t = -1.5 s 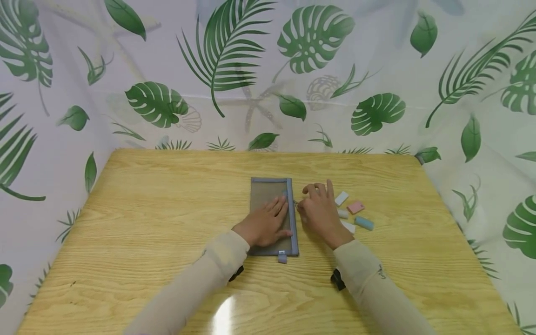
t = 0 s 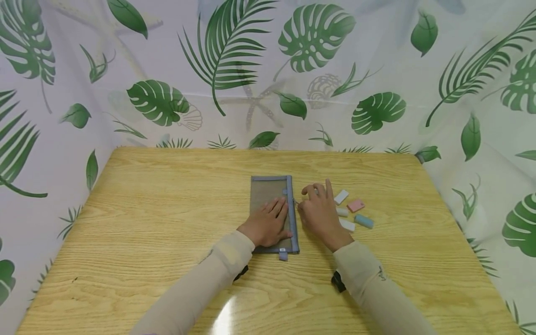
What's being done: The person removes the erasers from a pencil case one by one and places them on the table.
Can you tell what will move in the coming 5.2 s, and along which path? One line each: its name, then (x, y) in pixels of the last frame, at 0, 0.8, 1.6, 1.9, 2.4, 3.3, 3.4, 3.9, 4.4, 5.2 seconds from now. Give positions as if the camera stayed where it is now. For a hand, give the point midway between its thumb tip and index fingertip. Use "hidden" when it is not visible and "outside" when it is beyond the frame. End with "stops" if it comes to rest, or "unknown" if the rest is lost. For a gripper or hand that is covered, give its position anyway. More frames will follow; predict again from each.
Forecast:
right hand: (306, 204) (306, 207) (307, 211) (307, 211) (308, 213) (309, 219) (309, 219) (309, 222) (310, 226) (310, 227)

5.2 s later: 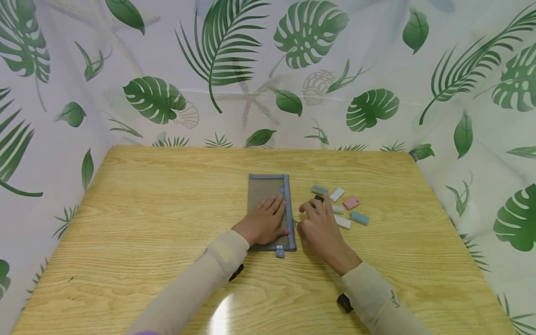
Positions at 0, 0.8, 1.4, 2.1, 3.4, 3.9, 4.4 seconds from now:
left hand: (294, 212) (292, 224) unknown
right hand: (307, 223) (306, 221) (307, 225) (307, 228) (309, 234) (310, 237) (311, 241)

